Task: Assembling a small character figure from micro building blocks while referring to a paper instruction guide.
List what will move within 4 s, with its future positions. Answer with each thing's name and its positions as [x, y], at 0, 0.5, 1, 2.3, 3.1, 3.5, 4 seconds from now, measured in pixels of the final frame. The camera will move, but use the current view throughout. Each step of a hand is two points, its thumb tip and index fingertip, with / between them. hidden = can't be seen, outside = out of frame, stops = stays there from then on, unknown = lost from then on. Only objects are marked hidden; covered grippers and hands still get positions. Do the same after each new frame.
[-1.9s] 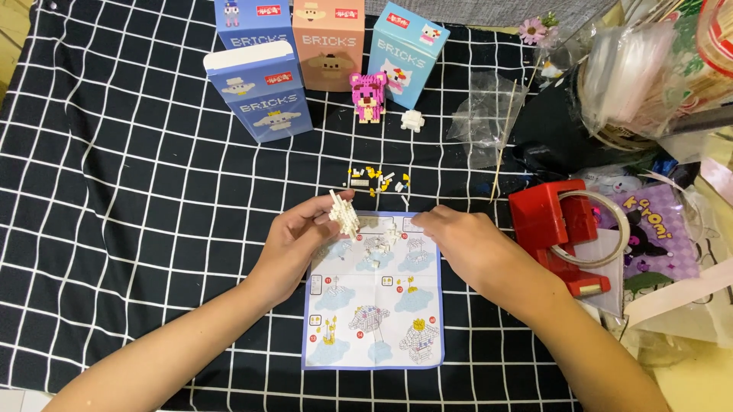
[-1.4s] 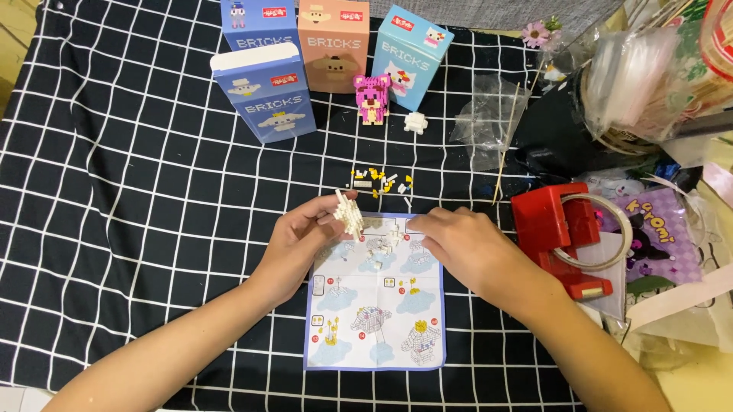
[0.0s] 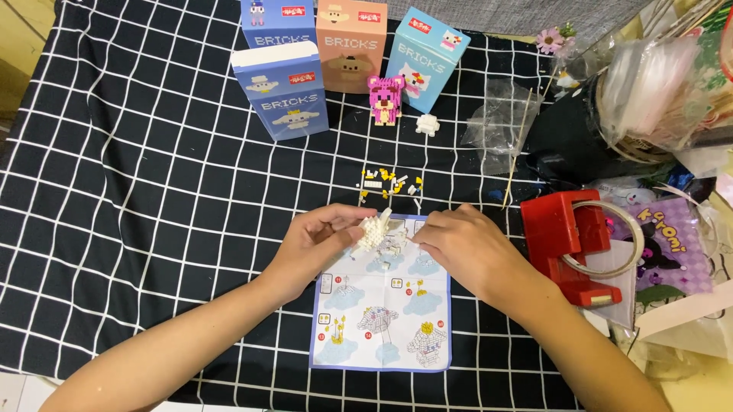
white micro-block character head with long ears: [373, 231] [380, 242] [382, 255] [379, 259] [370, 267] [366, 264] [362, 264]
left hand: [359, 230]/[373, 213] [367, 239]/[382, 226] [377, 255]/[389, 239] [377, 257]/[389, 242] [385, 280]/[394, 250] [381, 275]/[388, 252] [381, 279]/[384, 254]
right hand: [421, 245]/[420, 247] [418, 256]/[416, 248] [405, 262]/[398, 256] [404, 271]/[390, 260] [395, 275]/[395, 272] [390, 276]/[385, 266] [382, 283]/[382, 264]

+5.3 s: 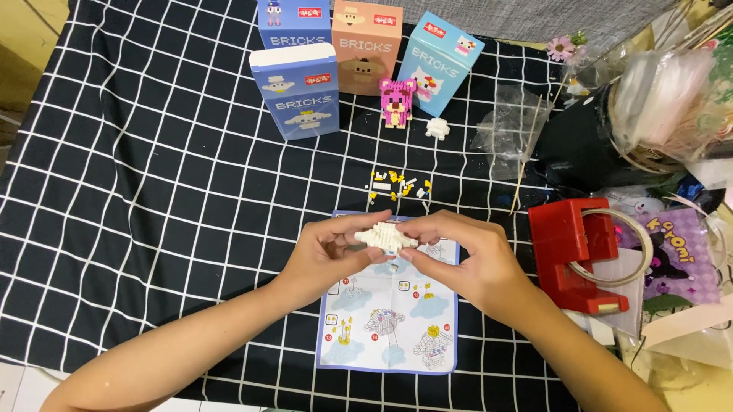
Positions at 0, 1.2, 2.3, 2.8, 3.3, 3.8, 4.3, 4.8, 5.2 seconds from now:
left hand: [381, 255]/[388, 214] [387, 257]/[400, 221] stops
right hand: [409, 253]/[395, 230] [417, 249]/[407, 247] [417, 258]/[408, 254] [416, 256]/[406, 252] [417, 257]/[408, 253] stops

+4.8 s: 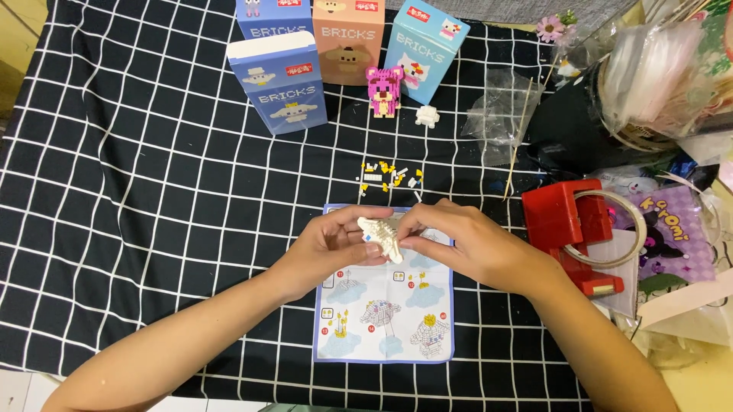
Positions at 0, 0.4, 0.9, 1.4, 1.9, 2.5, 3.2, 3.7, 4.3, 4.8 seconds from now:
white micro-block character head with long ears: [380, 238] [381, 238] [383, 241] [383, 245] [377, 240] [376, 240] [393, 231] [407, 229] [396, 230] [396, 226]
left hand: [380, 251]/[391, 214] [380, 251]/[391, 211] [384, 262]/[395, 209] [386, 266]/[396, 213] [385, 257]/[391, 209] [385, 256]/[391, 211] [400, 245]/[404, 200] [419, 251]/[415, 198] [412, 250]/[405, 192] [417, 249]/[404, 186]
right hand: [405, 244]/[400, 243] [407, 244]/[403, 243] [409, 256]/[403, 254] [407, 258]/[407, 260] [403, 247]/[405, 249] [401, 247]/[403, 249] [418, 243]/[416, 241] [431, 250]/[430, 250] [422, 247]/[419, 249] [423, 242]/[419, 248]

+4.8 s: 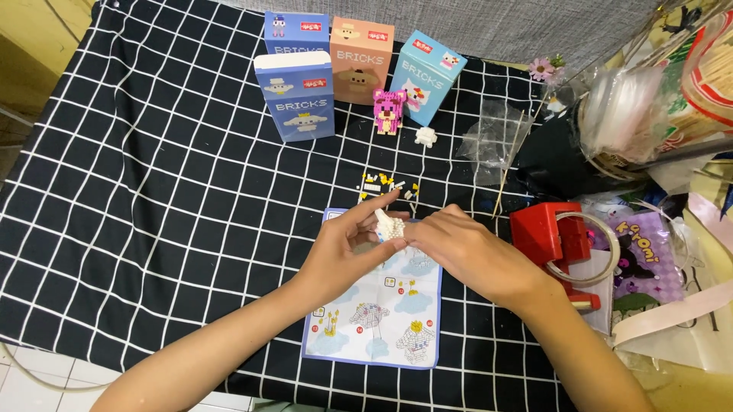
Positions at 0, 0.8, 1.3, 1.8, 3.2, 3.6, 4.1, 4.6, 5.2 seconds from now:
left hand: [407, 248]/[400, 191] [409, 245]/[405, 190] [407, 261]/[410, 204] [399, 260]/[406, 210] [393, 250]/[396, 189] [392, 248]/[391, 180] [390, 232]/[393, 200] [404, 242]/[404, 212] [393, 234]/[389, 199]
right hand: [413, 242]/[410, 249] [412, 245]/[411, 248] [410, 249]/[417, 255] [407, 254]/[416, 260] [413, 246]/[406, 238] [416, 262]/[418, 264] [410, 243]/[398, 227] [418, 227]/[408, 206] [440, 235]/[421, 217]

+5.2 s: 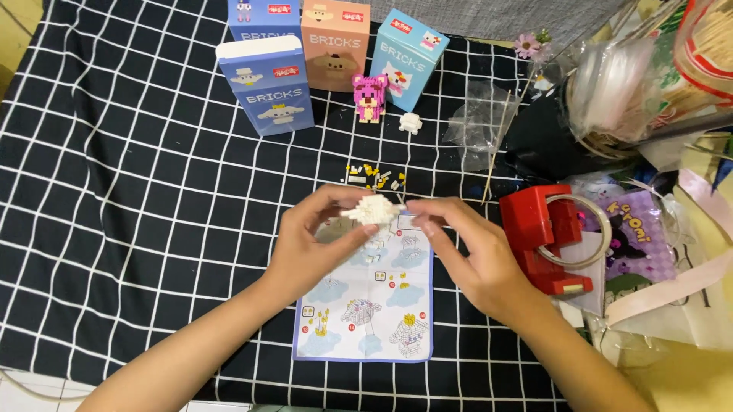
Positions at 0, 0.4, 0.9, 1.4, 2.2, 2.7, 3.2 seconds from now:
white micro-block character head with long ears: [373, 211] [359, 195] [363, 197] [365, 199] [371, 210] stops
left hand: [378, 228]/[372, 193] [361, 215]/[352, 187] [362, 213]/[355, 191] [365, 216]/[366, 186] [372, 226]/[374, 197] stops
right hand: [428, 228]/[407, 209] [441, 246]/[414, 229] [442, 251]/[419, 230] [441, 254]/[415, 235] stops

